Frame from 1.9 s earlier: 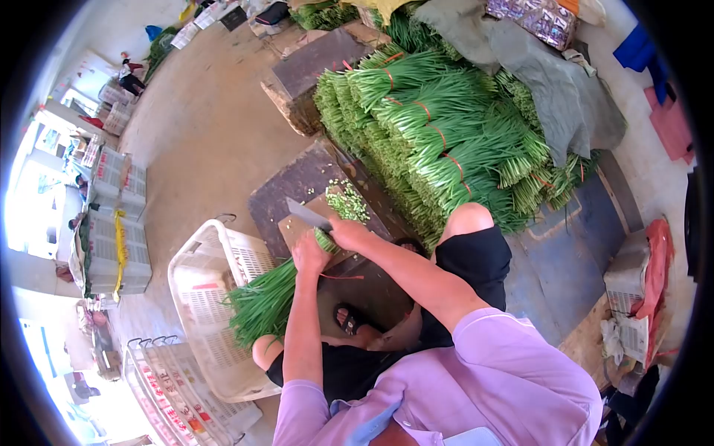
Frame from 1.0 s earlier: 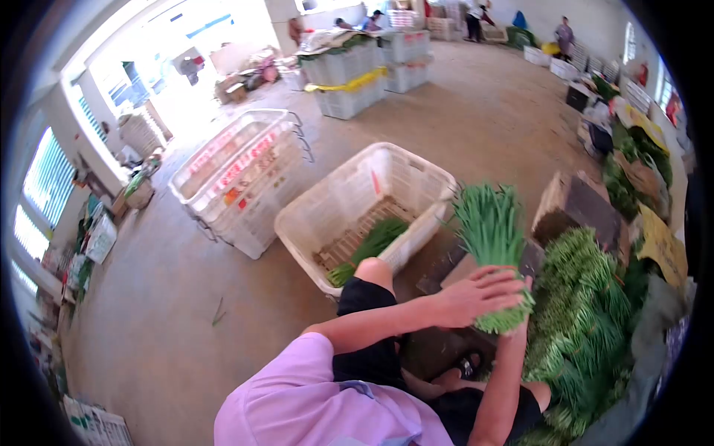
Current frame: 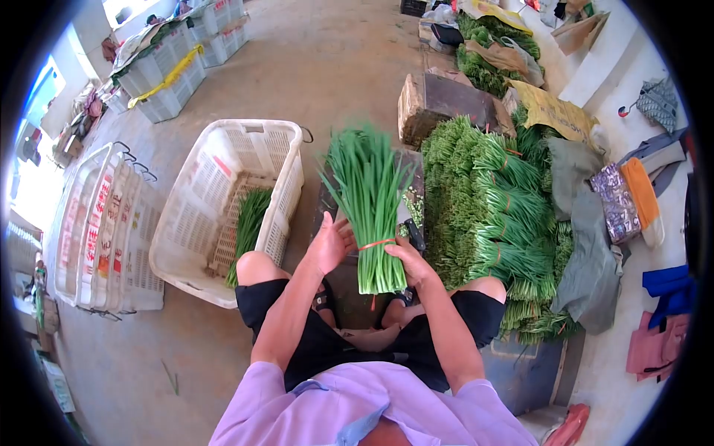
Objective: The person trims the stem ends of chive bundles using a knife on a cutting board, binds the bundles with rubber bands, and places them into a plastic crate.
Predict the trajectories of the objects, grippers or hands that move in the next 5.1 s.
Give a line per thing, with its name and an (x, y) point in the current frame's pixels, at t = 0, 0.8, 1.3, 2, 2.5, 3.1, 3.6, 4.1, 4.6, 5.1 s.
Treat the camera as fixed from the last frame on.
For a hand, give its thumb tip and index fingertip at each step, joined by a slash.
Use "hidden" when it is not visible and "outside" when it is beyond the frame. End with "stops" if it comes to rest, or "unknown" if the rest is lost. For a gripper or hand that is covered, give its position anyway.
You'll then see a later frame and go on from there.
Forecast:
chive bundle with red band: (371, 212) (342, 213) (340, 216) (337, 220) (338, 221) (340, 223) (355, 233) (369, 224) (365, 224) (363, 224)
right hand: (385, 248)/(375, 237) (332, 257)/(341, 252) (367, 208)/(372, 207) (410, 264)/(415, 247) (406, 263)/(413, 249) unknown

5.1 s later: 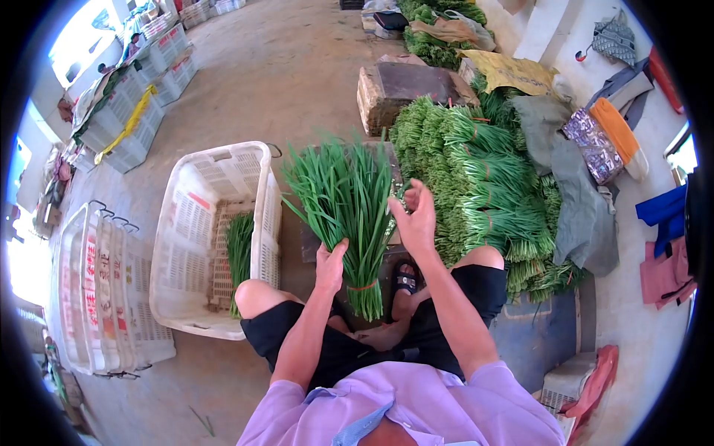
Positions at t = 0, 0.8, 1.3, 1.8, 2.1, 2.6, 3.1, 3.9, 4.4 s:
chive bundle with red band: (350, 225) (368, 230) (365, 230) (350, 229) (345, 240) (343, 225) (344, 226) (351, 225) (356, 228)
left hand: (345, 241)/(345, 231) (360, 248)/(360, 242) (360, 248)/(360, 242) (336, 237)/(341, 228) (312, 228)/(338, 218) (337, 237)/(337, 227) (329, 239)/(328, 228) (336, 242)/(339, 231) (339, 244)/(345, 233)
right hand: (387, 203)/(405, 187) (388, 136)/(384, 144) (373, 152)/(371, 158) (413, 242)/(402, 237) (369, 249)/(365, 239) (348, 245)/(364, 217) (357, 234)/(361, 219) (384, 189)/(380, 185) (384, 199)/(380, 186)

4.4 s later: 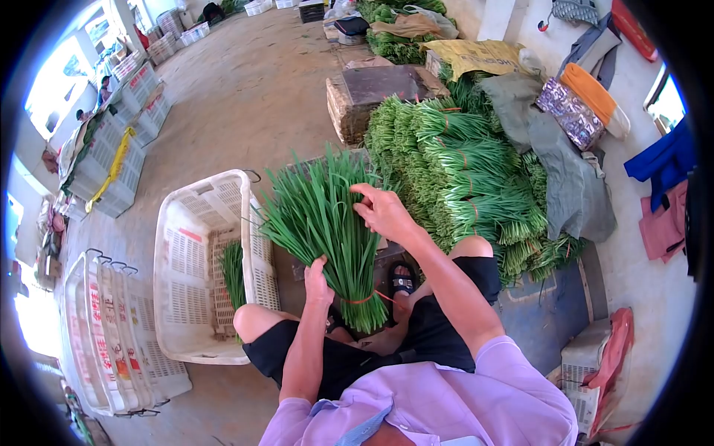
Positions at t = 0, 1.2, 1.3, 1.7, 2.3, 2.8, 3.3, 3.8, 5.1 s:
chive bundle with red band: (338, 240) (342, 241) (342, 241) (342, 241) (342, 242) (340, 238) (340, 238) (343, 237) (314, 253)
right hand: (356, 208)/(351, 196) (362, 205)/(358, 192) (363, 204)/(358, 190) (366, 203)/(357, 190) (377, 197)/(374, 200) (353, 235)/(351, 242) (325, 228)/(328, 227) (328, 225)/(333, 231) (338, 207)/(339, 206)

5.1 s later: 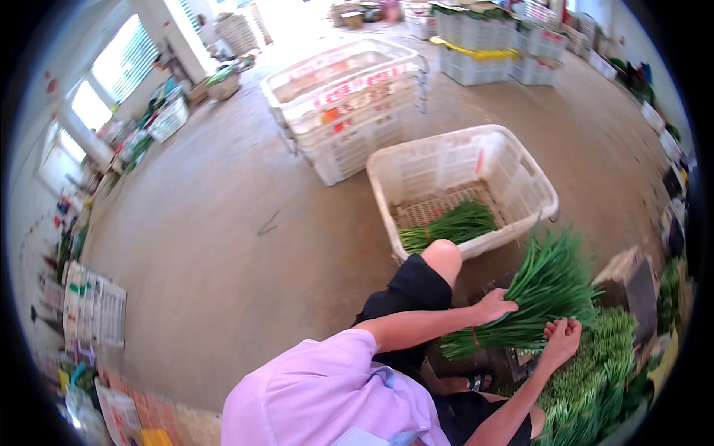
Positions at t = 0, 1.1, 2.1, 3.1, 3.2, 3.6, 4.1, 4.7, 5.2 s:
chive bundle with red band: (524, 307) (517, 347) (528, 324) (530, 324) (530, 323) (518, 315) (531, 320) (519, 318) (515, 305)
left hand: (516, 308)/(522, 306) (511, 338)/(514, 336) (514, 323)/(517, 322) (512, 325)/(517, 323) (512, 324)/(516, 323) (510, 303)/(517, 304) (526, 308)/(528, 300) (512, 301)/(515, 302) (507, 292)/(509, 290)
right hand: (566, 319)/(565, 319) (545, 377)/(545, 374) (522, 348)/(520, 347) (544, 342)/(546, 340) (543, 341)/(546, 340) (524, 373)/(529, 370) (535, 329)/(544, 324) (540, 345)/(546, 347) (498, 348)/(500, 347)

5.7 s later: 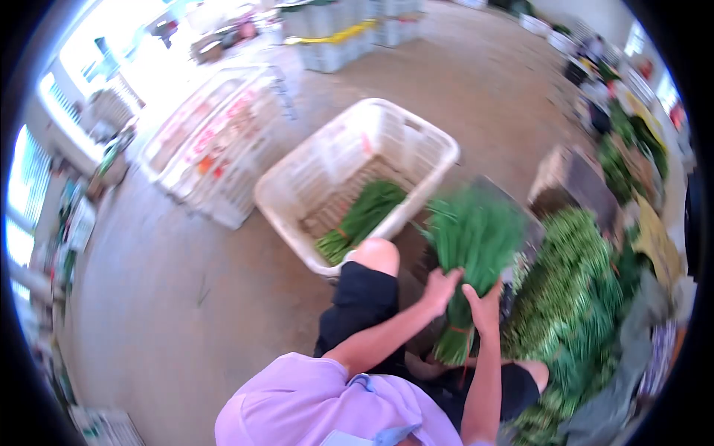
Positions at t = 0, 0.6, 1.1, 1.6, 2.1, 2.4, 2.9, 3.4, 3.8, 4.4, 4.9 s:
chive bundle with red band: (469, 268) (473, 270) (469, 270) (472, 268) (468, 272) (472, 267) (465, 271) (486, 259) (381, 138) (362, 212) (360, 207)
left hand: (458, 268)/(460, 268) (454, 263)/(457, 258) (453, 265)/(456, 260) (458, 274)/(461, 269) (460, 279)/(461, 276) (460, 279)/(461, 276) (455, 271)/(458, 269) (462, 254)/(464, 244) (378, 153)/(389, 154) (337, 225)/(335, 205) (331, 220)/(332, 200)
right hand: (468, 287)/(498, 272) (483, 278)/(494, 272) (484, 278)/(506, 269) (475, 273)/(478, 272) (472, 281)/(474, 278) (472, 285)/(474, 280) (528, 293)/(539, 288) (491, 281)/(494, 272) (435, 184)/(468, 154) (482, 297)/(499, 282) (534, 331)/(549, 317)

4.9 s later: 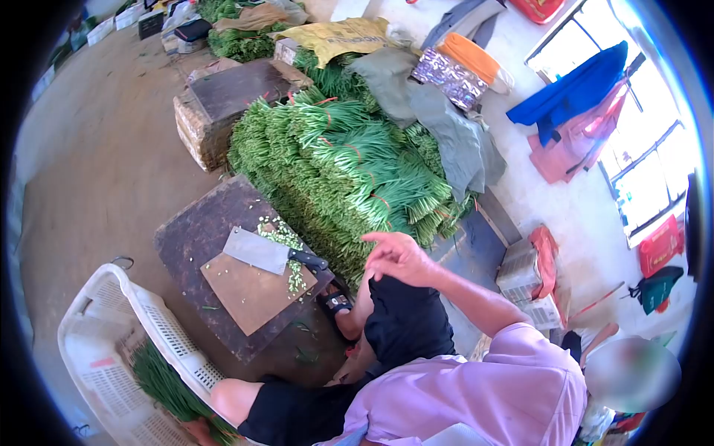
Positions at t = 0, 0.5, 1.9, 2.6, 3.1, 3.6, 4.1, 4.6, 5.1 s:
cleaver with black handle: (263, 252) (263, 252) (263, 252) (263, 252) (263, 252) (257, 254) (297, 225) (295, 243) (312, 262)
chive bundle with red band: (332, 134) (332, 134) (336, 111) (339, 304) (323, 320) (227, 324) (238, 325) (244, 326) (247, 331)
left hand: (192, 421)/(169, 415) (189, 426)/(171, 426) (238, 426)/(199, 435) (408, 318)/(301, 307) (388, 329)/(276, 328) (258, 297)/(199, 264) (280, 296)/(230, 260) (291, 294)/(242, 264) (286, 290)/(259, 276)
right hand: (374, 264)/(364, 238) (376, 170)/(374, 158) (350, 131)/(344, 104) (367, 326)/(323, 260) (357, 343)/(314, 284) (290, 266)/(284, 250) (330, 252)/(329, 239) (333, 268)/(332, 257) (339, 282)/(339, 271)

